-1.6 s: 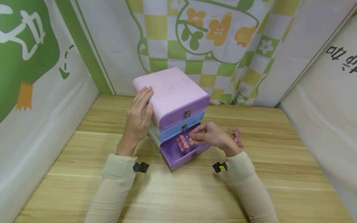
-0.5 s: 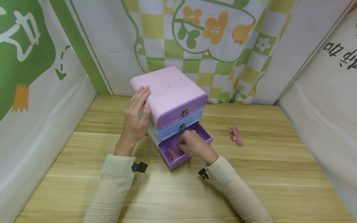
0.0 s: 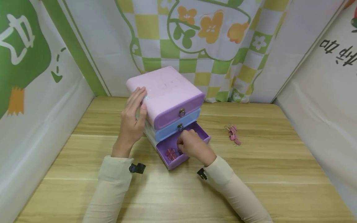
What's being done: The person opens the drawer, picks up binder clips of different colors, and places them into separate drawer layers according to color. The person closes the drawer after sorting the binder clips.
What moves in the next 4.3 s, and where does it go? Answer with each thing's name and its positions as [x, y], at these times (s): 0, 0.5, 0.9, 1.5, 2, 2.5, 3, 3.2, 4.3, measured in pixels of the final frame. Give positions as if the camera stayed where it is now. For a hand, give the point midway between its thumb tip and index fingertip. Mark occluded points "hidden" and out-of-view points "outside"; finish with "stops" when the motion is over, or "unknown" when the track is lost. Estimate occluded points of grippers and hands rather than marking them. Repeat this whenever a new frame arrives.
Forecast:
medium pink binder clip: [233, 137] [233, 137] [233, 137] [233, 137] [232, 138] [220, 141] [216, 131] [214, 129] [183, 144]
right hand: [173, 147] [179, 136] [197, 125] [225, 125] [225, 133] [216, 136] [214, 127] [212, 125] [181, 138]

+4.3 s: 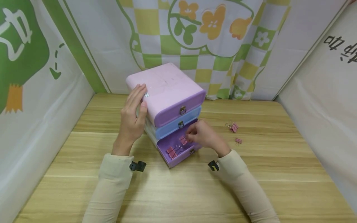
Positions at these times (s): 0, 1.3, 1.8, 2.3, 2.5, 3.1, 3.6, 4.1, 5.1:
medium pink binder clip: [184, 142] [177, 150] stops
small pink binder clip: [238, 141] [238, 141] [238, 141] [238, 141] [236, 141] [229, 138] [221, 129] [204, 127] [184, 145]
right hand: [182, 136] [184, 131] [222, 131] [235, 142] [233, 143] [225, 137] [218, 126] [201, 125] [182, 141]

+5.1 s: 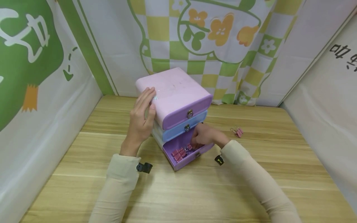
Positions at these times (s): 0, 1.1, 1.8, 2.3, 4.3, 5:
pink binder clip with gold handles: [239, 133] [239, 133] [239, 133] [239, 133] [215, 129] [197, 140]
right hand: [188, 144] [195, 135] [223, 119] [231, 122] [212, 121] [196, 132]

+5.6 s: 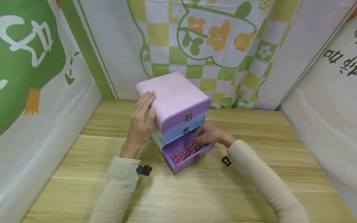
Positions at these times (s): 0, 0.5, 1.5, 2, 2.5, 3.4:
purple plastic drawer: [189, 151] [189, 151] [189, 151] [189, 151] [189, 150] [185, 143]
right hand: [190, 142] [189, 143] [201, 141] [197, 160] [193, 161] [186, 147]

